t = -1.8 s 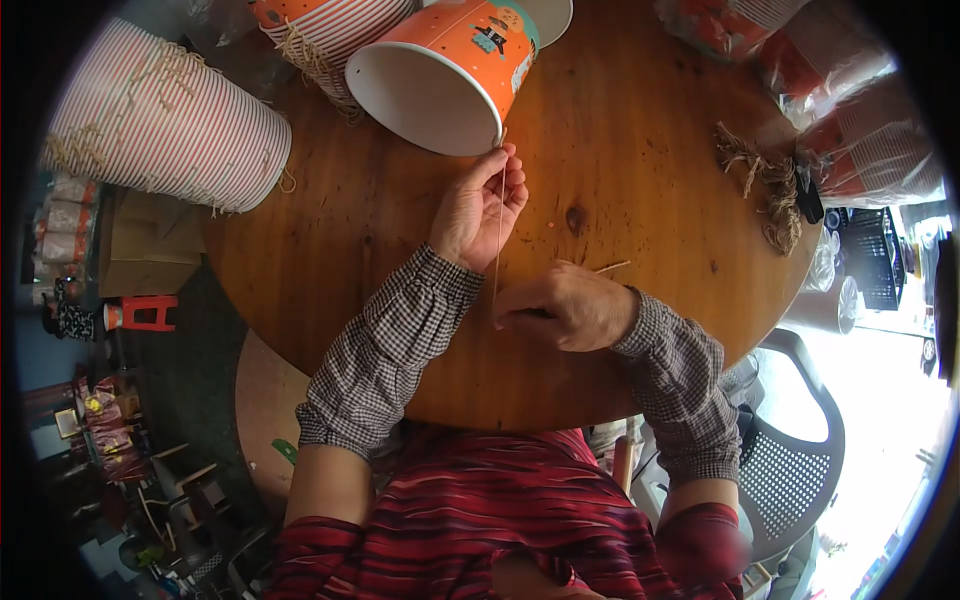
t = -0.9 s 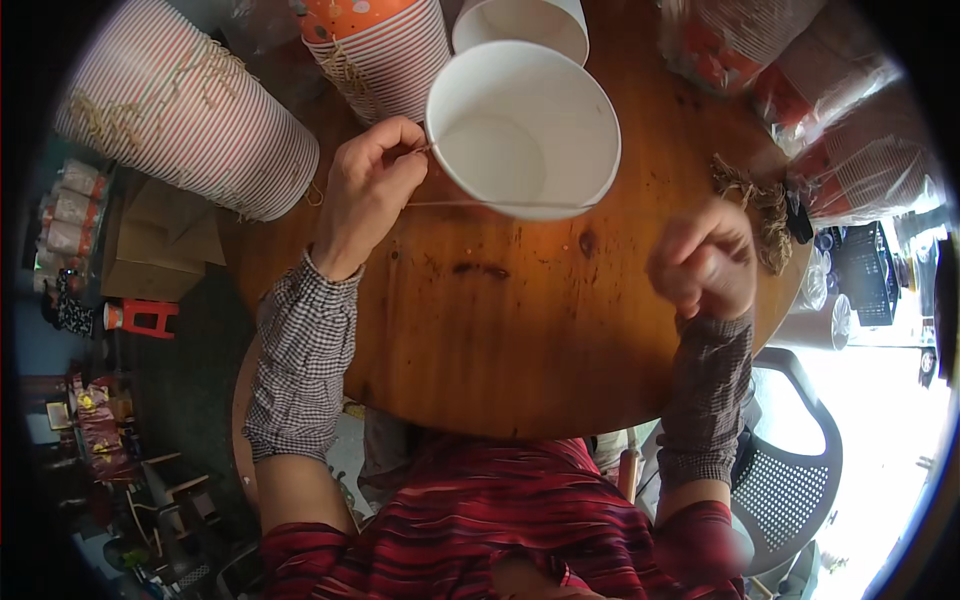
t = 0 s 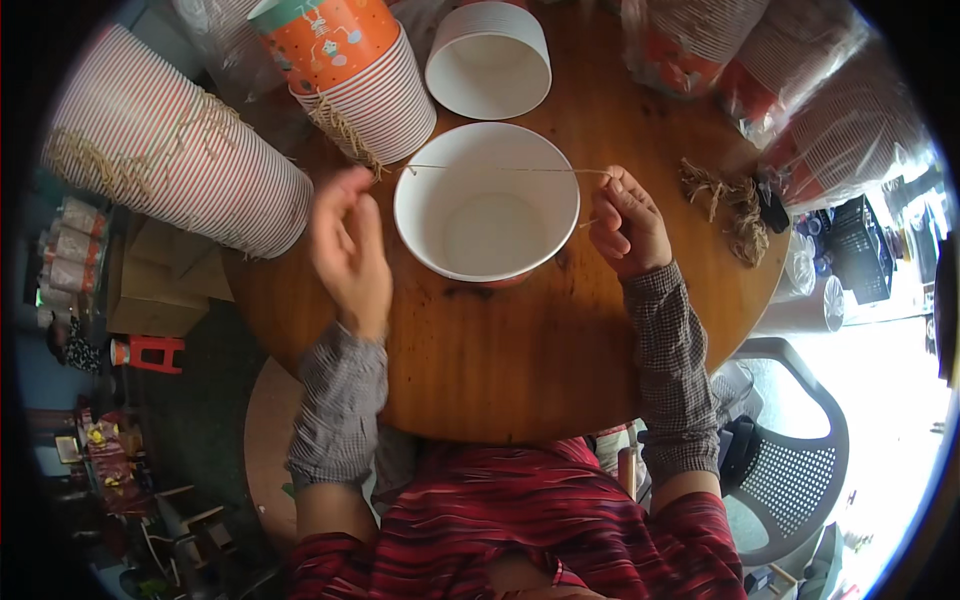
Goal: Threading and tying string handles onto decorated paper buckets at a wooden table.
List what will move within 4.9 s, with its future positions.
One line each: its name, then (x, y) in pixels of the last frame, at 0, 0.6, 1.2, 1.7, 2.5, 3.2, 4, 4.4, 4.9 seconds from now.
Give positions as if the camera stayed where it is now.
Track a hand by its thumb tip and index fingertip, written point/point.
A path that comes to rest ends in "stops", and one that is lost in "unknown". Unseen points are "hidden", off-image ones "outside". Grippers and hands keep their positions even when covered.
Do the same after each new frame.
orange decorated paper bucket: (486, 202) (490, 165) (488, 162) (490, 157) (493, 160) (500, 157) (501, 192) (470, 211) (450, 216)
tan twine string: (513, 168) (516, 178) (500, 186) (461, 184) (524, 223) (536, 206) (564, 141) (512, 195) (494, 218)
left hand: (370, 200)/(358, 173) (579, 273)/(535, 245) (547, 248)/(528, 250) (539, 248)/(522, 241) (519, 222)/(517, 218) (541, 199)/(522, 203) (476, 219)/(473, 196) (443, 230)/(441, 217) (451, 246)/(450, 227)
right hand: (618, 180)/(608, 181) (599, 202)/(582, 203) (582, 211)/(566, 212) (582, 235)/(576, 213) (541, 222)/(540, 222) (548, 208)/(547, 211) (584, 169)/(579, 170) (521, 224)/(526, 217) (507, 231)/(515, 224)

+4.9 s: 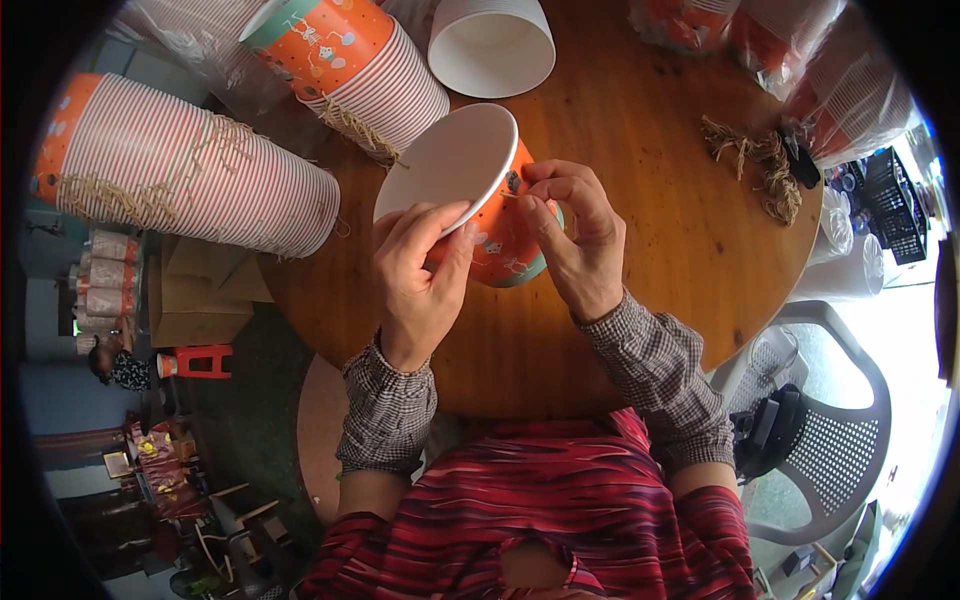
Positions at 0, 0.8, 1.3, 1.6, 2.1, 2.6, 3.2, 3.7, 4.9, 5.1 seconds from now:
orange decorated paper bucket: (468, 195) (483, 169) (488, 159) (500, 152) (499, 133) (486, 129) (495, 121) (494, 122) (481, 130) (485, 131)
tan twine string: (513, 192) (529, 207) (514, 180) (498, 180) (509, 139) (507, 123) (502, 109) (502, 130) (467, 138) (461, 142)
left hand: (472, 224)/(469, 205) (513, 243)/(513, 236) (508, 218)/(500, 212) (476, 152)/(472, 151) (497, 148)/(495, 125) (498, 155)/(501, 155) (488, 147)/(496, 157) (475, 151)/(476, 152) (452, 141)/(464, 140) (447, 134)/(452, 129)
right hand: (527, 204)/(535, 197) (528, 162)/(524, 149) (497, 177)/(500, 161) (493, 181)/(490, 163) (504, 124)/(511, 123) (510, 106)/(507, 96) (529, 160)/(529, 141) (535, 114)/(540, 111) (479, 146)/(483, 139) (479, 149)/(482, 139)

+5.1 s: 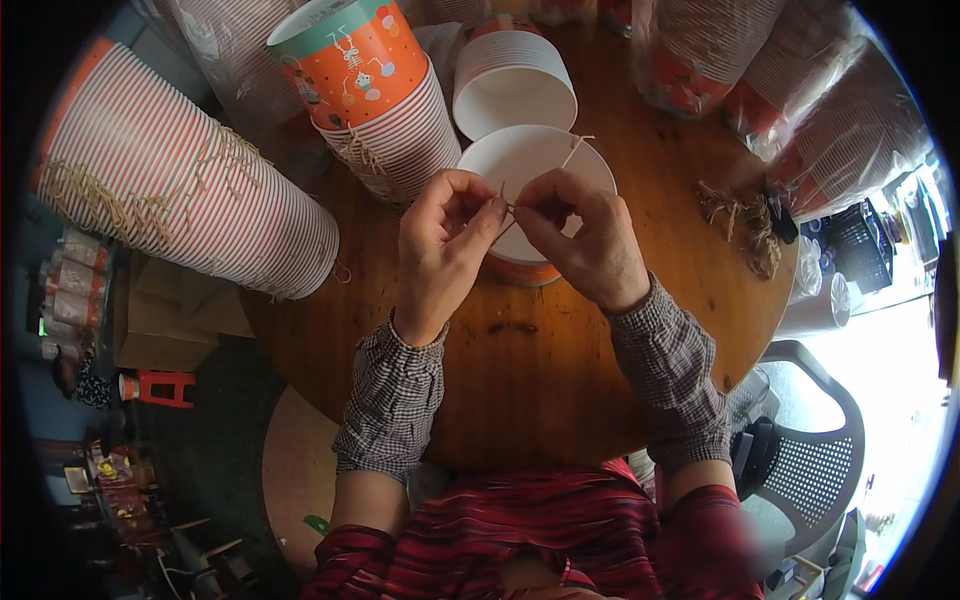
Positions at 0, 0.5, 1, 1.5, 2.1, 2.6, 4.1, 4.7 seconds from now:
orange decorated paper bucket: (535, 198) (534, 198) (554, 198) (557, 197) (562, 202) (559, 200) (546, 215) (547, 234)
tan twine string: (510, 206) (518, 207) (523, 209) (528, 206) (534, 207) (540, 199) (542, 196) (535, 204)
left hand: (498, 195)/(501, 190) (505, 206)/(507, 195) (498, 200)/(518, 200) (500, 201)/(521, 195) (523, 215)/(528, 213) (526, 215)/(537, 205) (534, 220)/(530, 208) (531, 221)/(531, 223)
right hand: (529, 215)/(530, 204) (534, 212)/(535, 201) (533, 204)/(534, 186) (535, 205)/(533, 187) (544, 199)/(546, 189) (555, 187)/(558, 180) (557, 197)/(553, 177) (552, 208)/(545, 191)

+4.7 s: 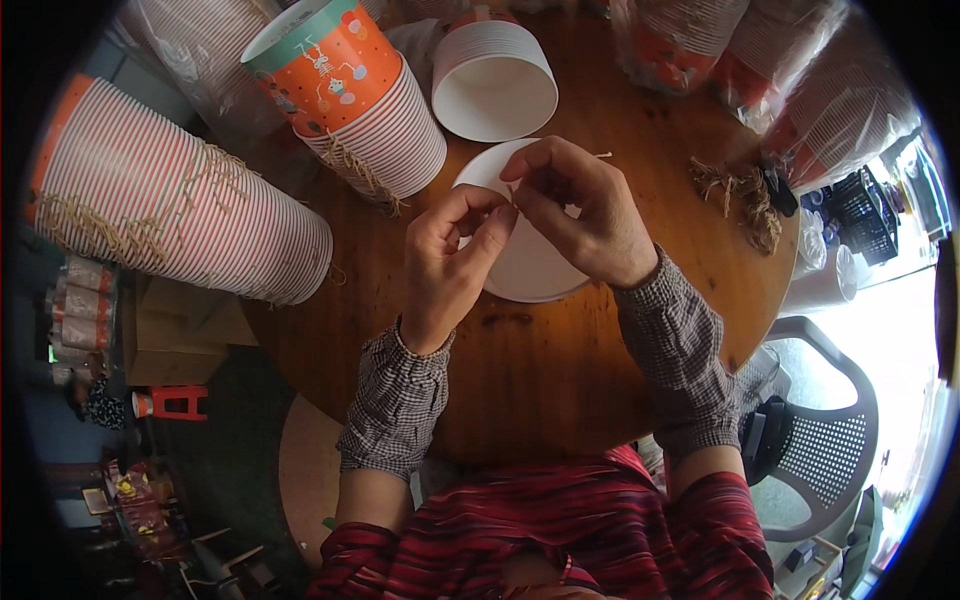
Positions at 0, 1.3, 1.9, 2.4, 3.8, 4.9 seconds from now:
orange decorated paper bucket: (528, 222) (473, 186) (480, 197) (478, 203) (507, 37) (293, 91)
tan twine string: (513, 192) (546, 143) (553, 153) (565, 187) (534, 27) hidden
left hand: (510, 210)/(511, 212) (497, 250)/(502, 243) (516, 269)/(526, 259) (509, 271)/(519, 269) (482, 268)/(468, 240) (512, 278)/(505, 263)
right hand: (531, 195)/(522, 178) (603, 211)/(609, 204) (535, 290)/(535, 273) (555, 275)/(556, 271) (605, 108)/(614, 102) (273, 31)/(286, 22)

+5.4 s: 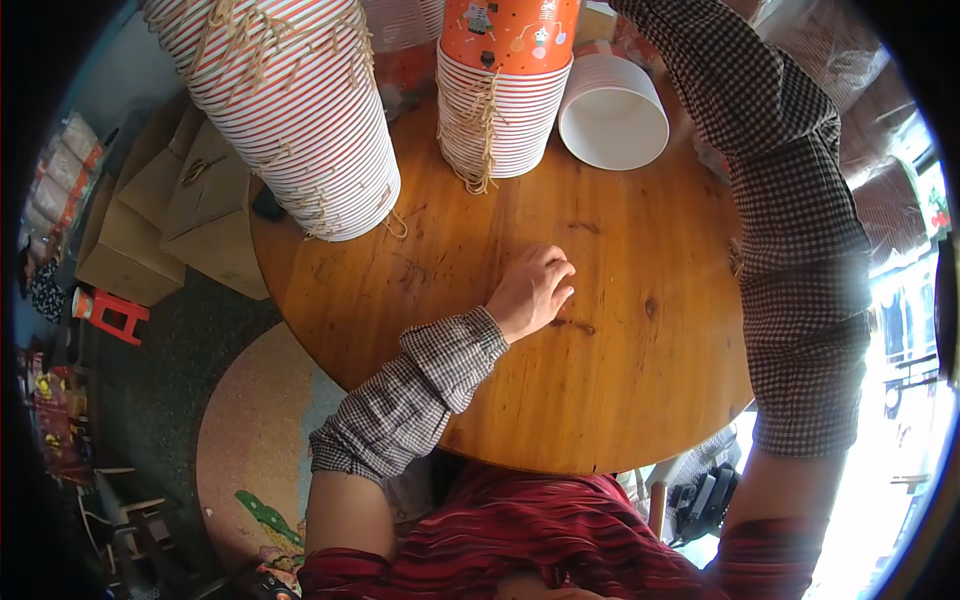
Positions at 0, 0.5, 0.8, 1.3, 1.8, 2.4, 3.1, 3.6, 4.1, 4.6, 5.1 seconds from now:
orange decorated paper bucket: (614, 126) (614, 126) (614, 126) (627, 139) (627, 143) (616, 148) (606, 187) (607, 196) (614, 174) (642, 190) (642, 190)
bundle of tan twine strings: (735, 255) (735, 255) (735, 255) (735, 255) (735, 255) (735, 255) (735, 255) (770, 291) (778, 291) (743, 278) (738, 274)
left hand: (570, 288)/(569, 271) (567, 255)/(565, 246) (563, 210)/(559, 201) (578, 151)/(566, 141) (578, 160)/(562, 139) (582, 150)/(564, 129) (554, 185)/(544, 172) (552, 192)/(541, 177) (562, 186)/(542, 156) (647, 264)/(639, 273) (642, 259)/(625, 279)
right hand: outside (667, 137)/(677, 129) (638, 160)/(647, 161) (649, 170)/(657, 170) (650, 172)/(658, 154) (640, 178)/(646, 157) (750, 241)/(750, 238) (734, 250)/(737, 249) (724, 236)/(726, 238) (654, 270)/(650, 267) (655, 274)/(651, 269)

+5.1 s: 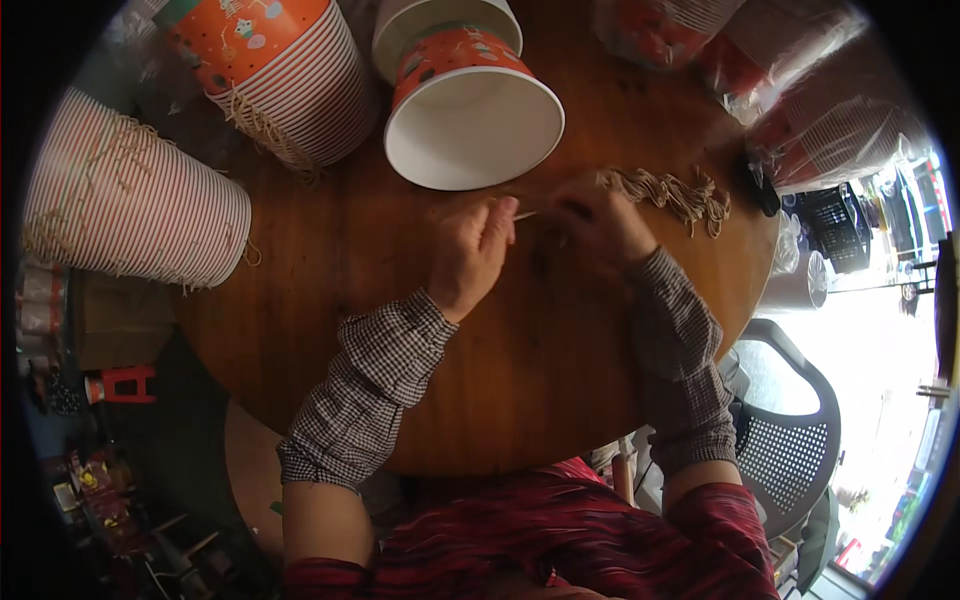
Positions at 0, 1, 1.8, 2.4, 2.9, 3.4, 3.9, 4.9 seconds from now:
bundle of tan twine strings: (663, 195) (729, 196) stops
tan twine string: (525, 216) (605, 212) stops
left hand: (512, 202)/(503, 232) (492, 226)/(490, 239) (490, 222)/(486, 255) (488, 229)/(484, 230) (484, 212)/(488, 243) (474, 206)/(480, 253) (488, 222)/(484, 234) (486, 229)/(481, 224)
right hand: (557, 212)/(555, 206) (507, 245)/(504, 239) (507, 246)/(512, 240) (507, 236)/(512, 231) (509, 227)/(510, 226) (506, 232)/(510, 231) (502, 235)/(510, 231) (511, 234)/(514, 226)

